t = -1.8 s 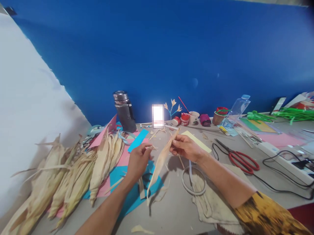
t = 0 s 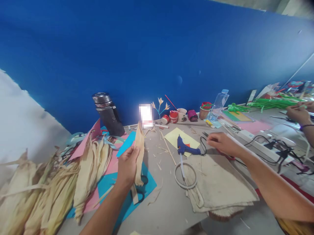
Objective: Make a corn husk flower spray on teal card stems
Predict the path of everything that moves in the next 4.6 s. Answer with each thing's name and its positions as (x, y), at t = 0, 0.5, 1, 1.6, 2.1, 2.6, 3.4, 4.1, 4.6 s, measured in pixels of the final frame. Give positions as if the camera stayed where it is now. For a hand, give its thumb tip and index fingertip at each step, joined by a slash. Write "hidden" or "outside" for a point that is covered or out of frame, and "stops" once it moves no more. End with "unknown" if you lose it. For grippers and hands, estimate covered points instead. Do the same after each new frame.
dried corn husk leaf: (140, 151) (120, 143) (111, 144) (129, 145) (145, 154) (148, 156) (146, 158) (142, 158) (145, 156)
small black-handled scissors: (137, 187) (137, 187) (143, 167) (150, 138) (155, 146) (150, 144) (153, 144) (156, 144) (158, 141)
left hand: (140, 146)/(141, 151) (120, 141)/(122, 146) (110, 139)/(113, 145) (135, 142)/(136, 141) (147, 150)/(149, 151) (149, 152)/(153, 152) (147, 152)/(149, 154) (145, 151)/(144, 153) (148, 154)/(146, 158)
right hand: (205, 142)/(206, 145) (159, 180)/(157, 184) (154, 166)/(154, 165) (160, 145)/(161, 146) (159, 151)/(159, 152) (154, 156)/(150, 157) unknown

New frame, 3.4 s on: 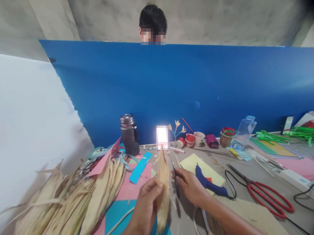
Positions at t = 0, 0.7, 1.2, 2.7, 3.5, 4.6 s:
dried corn husk leaf: (163, 189) (159, 188) (162, 187) (158, 192) (159, 198) (159, 193)
small black-handled scissors: (171, 172) (174, 172) (178, 171) (172, 180) (173, 181) (170, 184)
left hand: (165, 182)/(166, 185) (162, 180)/(161, 182) (165, 185)/(162, 189) (160, 179)/(160, 181) (162, 182)/(161, 185) (161, 179)/(159, 181)

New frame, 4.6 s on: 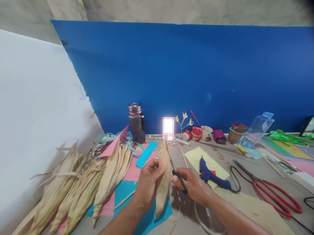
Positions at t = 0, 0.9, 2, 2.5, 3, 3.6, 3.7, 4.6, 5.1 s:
dried corn husk leaf: (164, 178) (166, 180) (172, 183) (168, 177) (162, 162) (137, 156) (136, 156) (158, 161) (163, 163)
small black-handled scissors: (174, 171) (178, 165) (180, 168) (178, 168) (181, 165) (172, 177) (171, 179) (180, 165) (181, 166)
left hand: (167, 166)/(164, 167) (172, 169)/(168, 172) (172, 170)/(170, 172) (167, 166)/(166, 169) (160, 160)/(158, 159) (150, 153)/(146, 152) (148, 151)/(143, 151) (169, 169)/(168, 167) (169, 166)/(169, 177)
right hand: (170, 178)/(179, 188) (176, 169)/(179, 183) (172, 181)/(176, 180) (172, 182)/(176, 180) (175, 178)/(179, 180) (170, 181)/(170, 197) (168, 185)/(169, 202) (175, 173)/(174, 175) (173, 177)/(178, 178)

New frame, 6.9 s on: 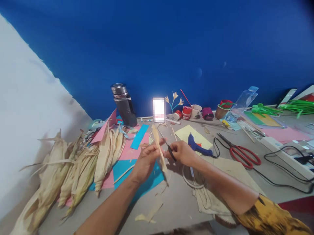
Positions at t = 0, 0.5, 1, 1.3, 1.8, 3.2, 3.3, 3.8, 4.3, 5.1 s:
dried corn husk leaf: (159, 148) (157, 151) (155, 147) (154, 145) (165, 158) (165, 161) (167, 163) (165, 166) (164, 167) (165, 172)
small black-handled scissors: (168, 147) (166, 156) (162, 147) hidden hidden hidden hidden (158, 170) stops
right hand: (165, 153)/(173, 156) (163, 166)/(165, 163) (164, 156)/(168, 158) (162, 159)/(163, 163) (163, 152)/(170, 156) (168, 156)/(168, 158) (168, 156)/(168, 159) (170, 155)/(168, 156) (170, 152)/(166, 153) (170, 157)/(171, 159)

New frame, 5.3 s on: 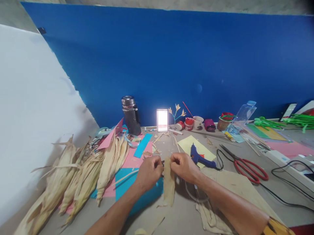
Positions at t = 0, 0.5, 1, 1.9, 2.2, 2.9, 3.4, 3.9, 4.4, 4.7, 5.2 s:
dried corn husk leaf: (168, 181) (167, 179) (167, 176) (167, 176) (167, 178) (168, 182) (169, 184) (167, 167) (166, 164) (166, 168) (167, 165)
left hand: (159, 167)/(157, 169) (164, 168)/(159, 171) (163, 166)/(158, 170) (162, 165)/(157, 169) (164, 167)/(159, 171) (161, 167)/(158, 172) (158, 164)/(157, 168) (168, 161)/(163, 168) (163, 162)/(163, 165) (159, 166)/(157, 168) (160, 167)/(158, 171)
right hand: (175, 165)/(176, 167) (173, 167)/(173, 169) (173, 167)/(172, 170) (173, 167)/(173, 170) (173, 165)/(170, 167) (167, 165)/(171, 171) (169, 165)/(173, 170) (170, 160)/(171, 165) (167, 165)/(172, 169) (168, 167)/(175, 170) (169, 162)/(175, 166)

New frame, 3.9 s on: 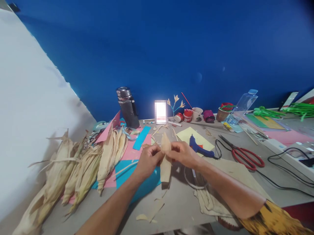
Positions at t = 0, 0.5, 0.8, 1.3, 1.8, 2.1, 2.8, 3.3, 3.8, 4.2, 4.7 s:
dried corn husk leaf: (166, 158) (165, 155) (165, 158) (165, 155) (167, 151) (161, 145) (154, 139) (165, 153) (168, 156) (165, 149) (147, 133)
small black-handled scissors: (163, 159) (163, 159) (163, 159) (163, 159) (163, 159) (163, 159) (163, 159) (163, 159) (163, 159) (160, 155) (158, 151)
left hand: (166, 152)/(161, 159) (161, 153)/(161, 156) (158, 157)/(156, 159) (158, 158)/(156, 162) (165, 154)/(161, 161) (160, 150)/(158, 156) (159, 143)/(157, 148) (171, 156)/(172, 166) (173, 158)/(169, 159) (167, 152)/(163, 154) (149, 135)/(147, 134)
right hand: (168, 151)/(170, 155) (166, 156)/(170, 159) (167, 158)/(174, 160) (167, 153)/(173, 157) (171, 156)/(172, 159) (172, 152)/(169, 153) (176, 142)/(173, 143) (166, 149)/(164, 152) (169, 143)/(173, 149) (177, 132)/(177, 141) (164, 161)/(165, 157)

